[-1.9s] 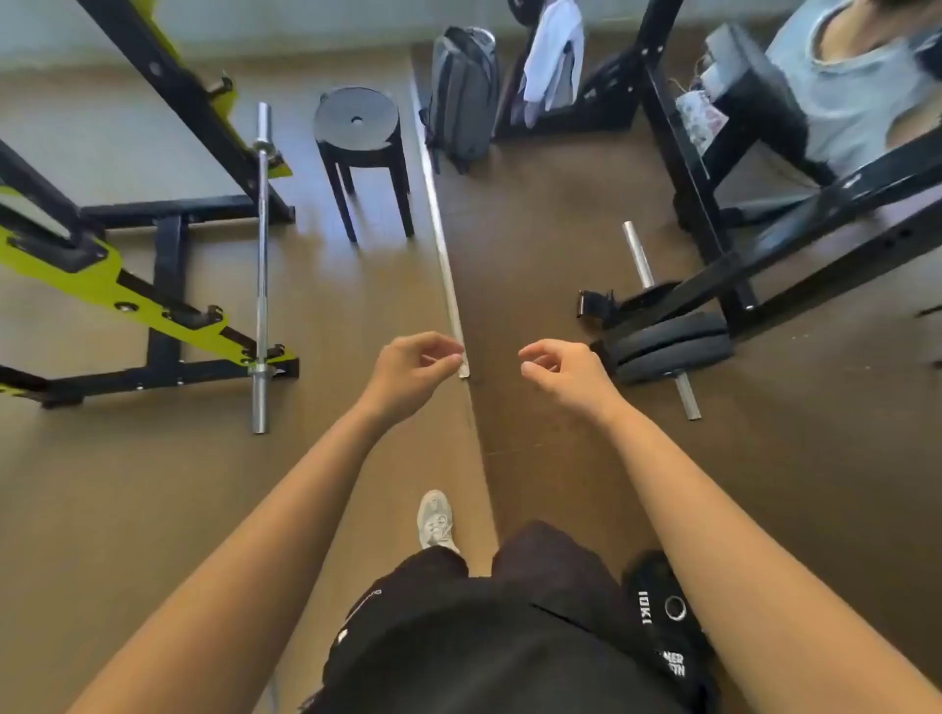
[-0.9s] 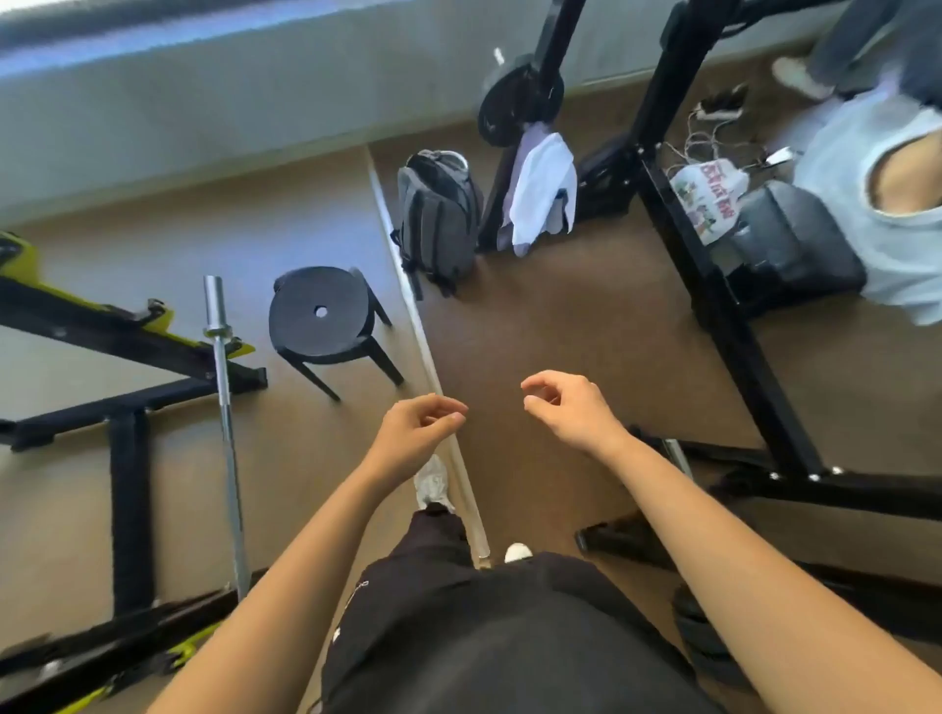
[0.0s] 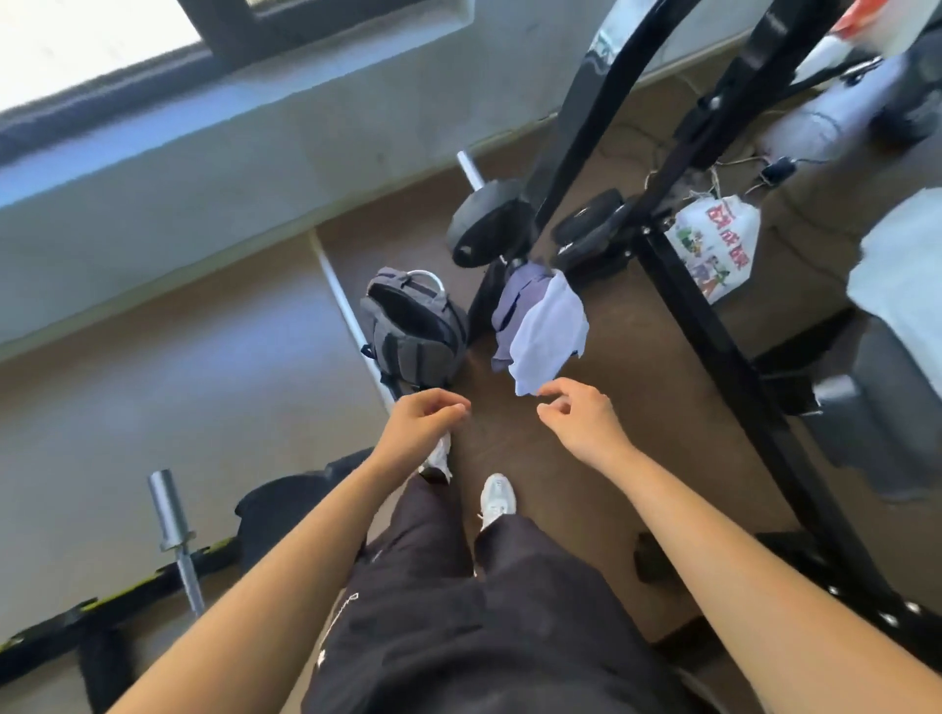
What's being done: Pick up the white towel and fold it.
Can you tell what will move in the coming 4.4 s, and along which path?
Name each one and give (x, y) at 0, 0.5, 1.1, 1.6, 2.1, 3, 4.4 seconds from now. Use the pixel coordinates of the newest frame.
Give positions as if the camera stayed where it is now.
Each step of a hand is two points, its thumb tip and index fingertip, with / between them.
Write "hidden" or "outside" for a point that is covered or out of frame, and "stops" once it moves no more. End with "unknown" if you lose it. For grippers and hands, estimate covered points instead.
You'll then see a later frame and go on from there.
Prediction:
white towel: (549, 331) (554, 330) (550, 334) (498, 331) (335, 274) (353, 312) (355, 378)
left hand: (460, 412)/(469, 413) (524, 345)/(526, 342) (551, 343)/(543, 340) (448, 280)/(459, 282) (258, 188)/(267, 194) (298, 259)/(282, 262) (332, 333)/(328, 342)
right hand: (541, 405)/(540, 392) (571, 331)/(569, 319) (573, 314)/(573, 306) (554, 293)/(567, 292) (383, 286)/(394, 299) (382, 351)/(380, 356) (347, 371)/(351, 365)

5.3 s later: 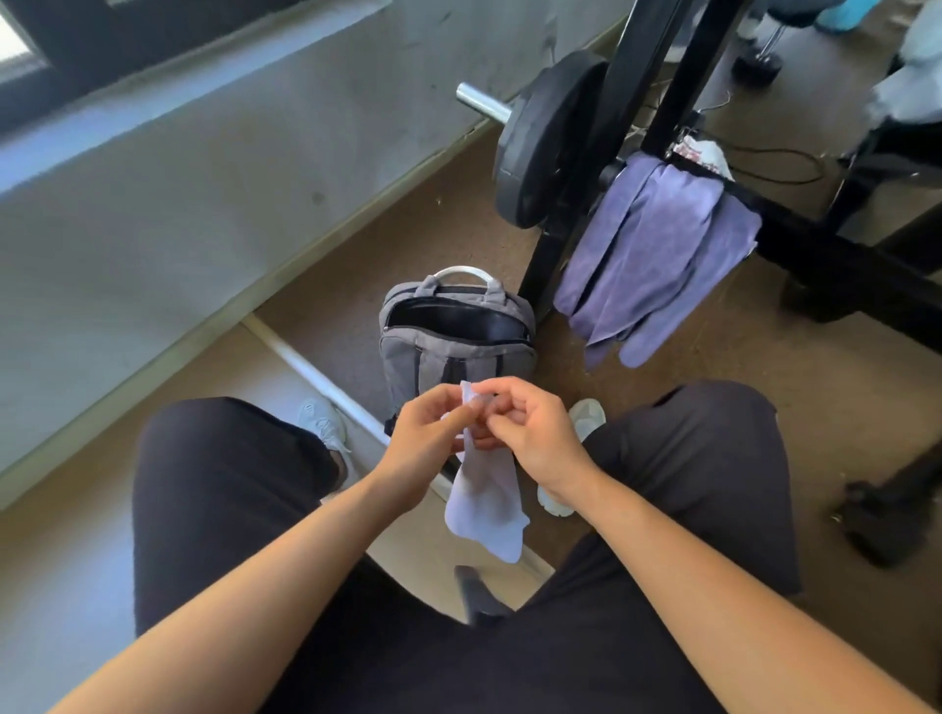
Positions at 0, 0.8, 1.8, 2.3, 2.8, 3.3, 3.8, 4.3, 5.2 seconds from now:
white towel: (486, 486) (477, 458) (511, 426) (551, 380) (472, 400) (472, 407) (455, 392) (423, 425) (468, 441)
left hand: (482, 398)/(485, 405) (474, 404)/(488, 397) (458, 481)/(452, 481) (465, 451)/(465, 451) (376, 343)/(380, 343) (363, 344)/(362, 347) (357, 342)/(350, 334) (371, 344)/(368, 348) (490, 414)/(495, 413)
right hand: (491, 417)/(474, 390) (486, 401)/(490, 388) (569, 345)/(566, 340) (622, 308)/(616, 303) (575, 372)/(579, 377) (588, 351)/(594, 358) (554, 380)/(558, 384) (512, 480)/(455, 440) (499, 406)/(478, 400)

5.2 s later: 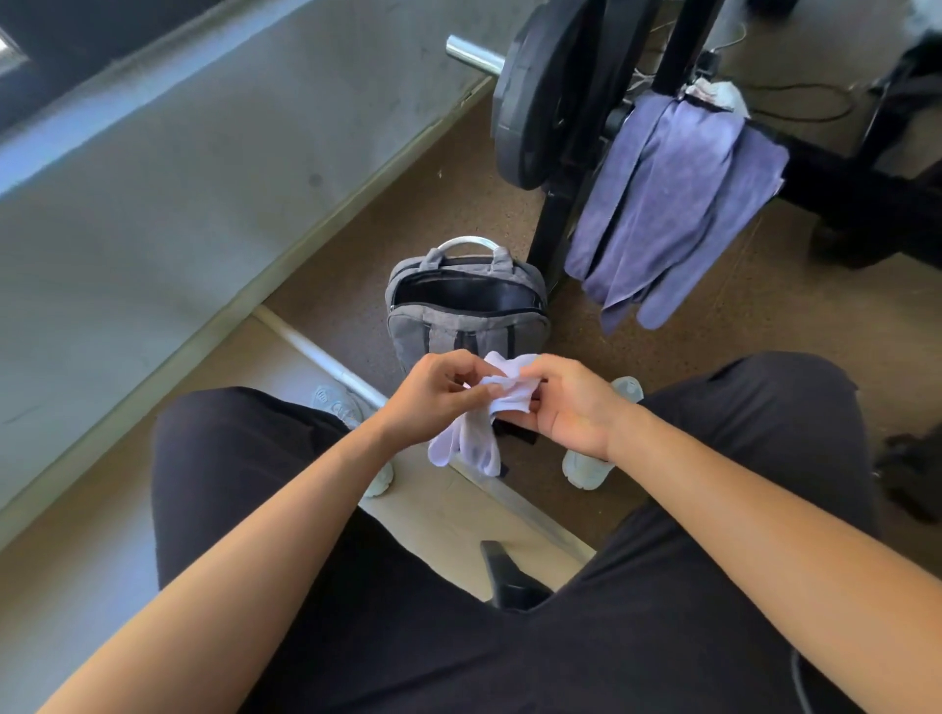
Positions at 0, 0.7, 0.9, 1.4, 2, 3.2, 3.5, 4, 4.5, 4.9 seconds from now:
white towel: (480, 415) (475, 422) (475, 431) (502, 382) (534, 350) (501, 363) (504, 334) (493, 385) (500, 366) (514, 368)
left hand: (501, 386)/(506, 384) (500, 373)/(492, 370) (500, 383)/(492, 373) (458, 399)/(455, 404) (447, 408)/(442, 396) (401, 328)/(419, 349) (423, 319)/(432, 326) (407, 345)/(395, 375) (389, 315)/(401, 346) (436, 345)/(435, 355)
right hand: (511, 377)/(488, 372) (513, 388)/(486, 321) (516, 384)/(512, 384) (546, 343)/(538, 345) (613, 303)/(601, 291) (598, 296)/(602, 311) (603, 302)/(605, 298) (588, 357)/(598, 349) (594, 312)/(593, 320) (593, 303)/(593, 311)

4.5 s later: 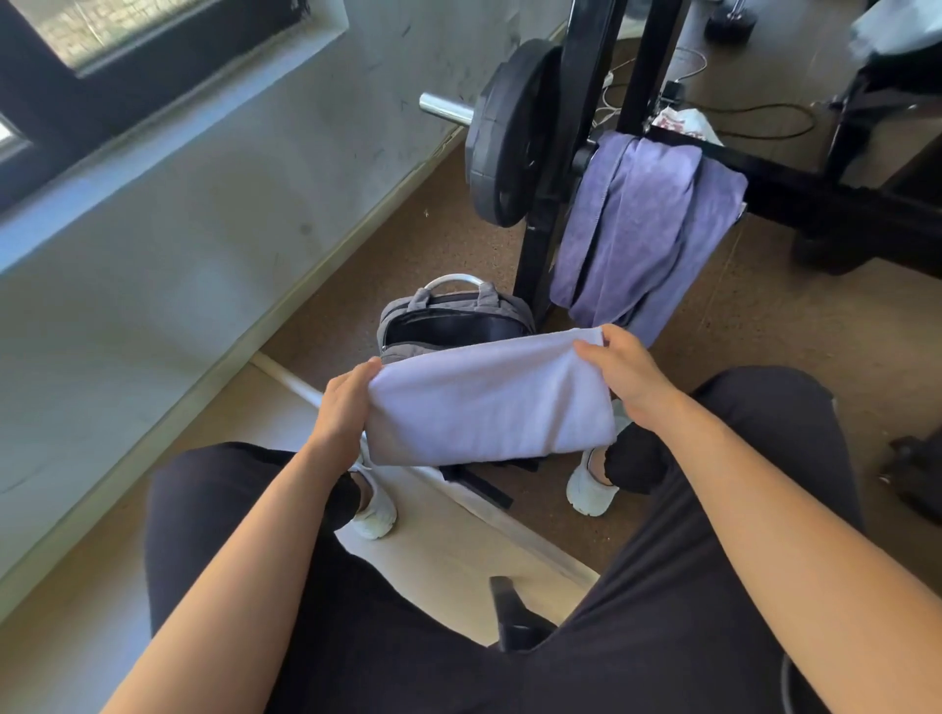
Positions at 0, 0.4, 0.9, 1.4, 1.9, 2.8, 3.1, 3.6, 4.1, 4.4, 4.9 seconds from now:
white towel: (489, 400) (503, 402) (483, 405) (487, 362) (486, 393) (477, 410) (489, 423) (498, 356) (449, 299) (473, 378) hidden
gray backpack: (456, 330) (456, 330) (456, 330) (456, 330) (456, 330) (456, 330) (456, 330) (456, 330) (435, 349) (445, 355) (450, 363)
left hand: (378, 359)/(391, 389) (425, 384)/(425, 394) (470, 399)/(477, 401) (441, 364)/(436, 365) (471, 397)/(468, 380) (450, 388)/(431, 397) (473, 426)/(453, 406) (440, 330)/(444, 341) (436, 371)/(420, 318) (447, 407)/(423, 332) (449, 431)/(432, 340)
right hand: (577, 342)/(577, 350) (574, 334)/(576, 341) (473, 397)/(482, 384) (517, 368)/(507, 341) (504, 388)/(492, 374) (519, 391)/(489, 389) (507, 421)/(511, 400) (509, 374)/(512, 348) (449, 322)/(459, 294) (488, 393)/(492, 379) (475, 410)/(461, 387)

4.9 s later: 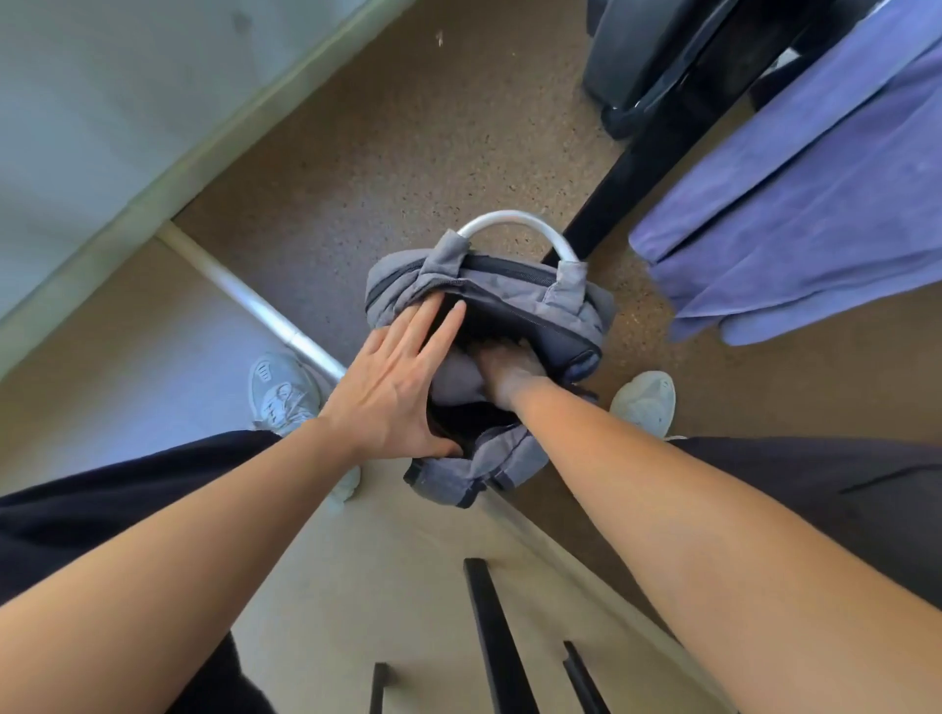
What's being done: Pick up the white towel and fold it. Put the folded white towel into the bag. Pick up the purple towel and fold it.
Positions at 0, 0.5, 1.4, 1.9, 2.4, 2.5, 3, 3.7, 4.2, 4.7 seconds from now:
purple towel: (810, 191) (810, 191) (810, 191) (866, 214) (878, 192) (870, 196) (876, 181) (776, 52) (657, 159) (504, 464)
gray backpack: (486, 361) (491, 367) (518, 351) stops
left hand: (462, 454)/(453, 301) (466, 443)/(462, 296) (712, 272)/(727, 278) outside outside outside outside outside outside (557, 565)/(544, 542)
right hand: (486, 383)/(469, 343) (487, 389)/(476, 350) outside outside outside outside outside (915, 219)/outside (937, 209)/outside (622, 514)/(620, 520)

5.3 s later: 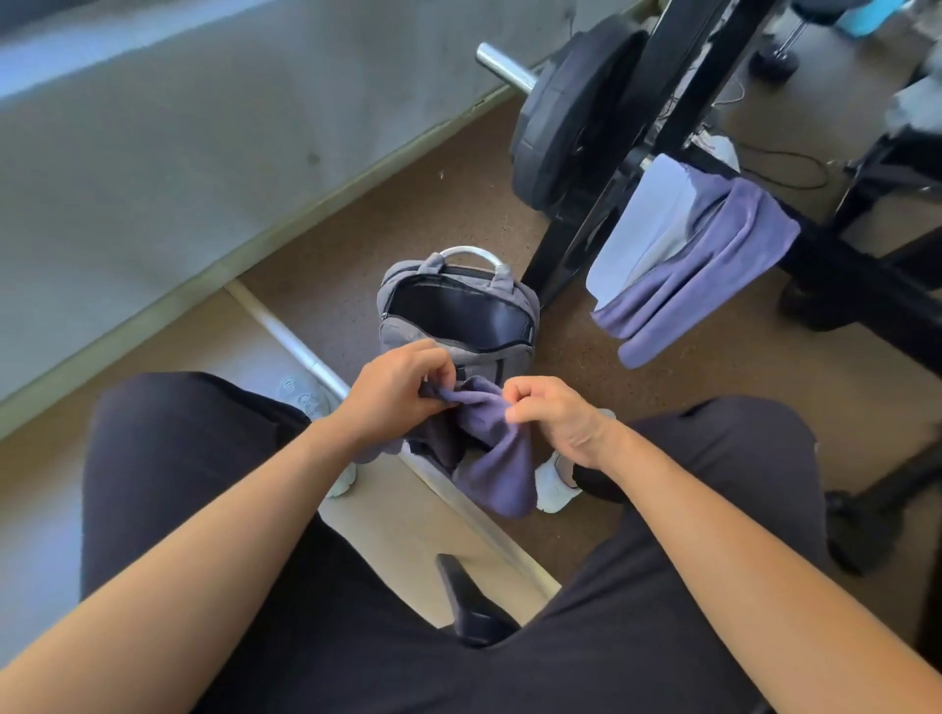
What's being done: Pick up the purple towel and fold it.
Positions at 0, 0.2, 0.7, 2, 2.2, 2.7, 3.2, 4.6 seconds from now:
purple towel: (474, 437) (482, 425) (490, 430) (488, 393) (475, 399) (477, 403) (490, 373) (480, 396)
left hand: (453, 397)/(443, 387) (441, 409)/(444, 399) (468, 395)/(467, 403) (458, 346)/(456, 355) (475, 361)/(477, 343) (449, 389)/(468, 352) (472, 340)/(476, 347) (486, 365)/(496, 365)
right hand: (505, 420)/(513, 418) (508, 383)/(506, 372) (510, 383)/(506, 382) (533, 341)/(520, 354) (482, 382)/(467, 330) (487, 369)/(479, 346) (520, 363)/(503, 316) (501, 356)/(494, 341)

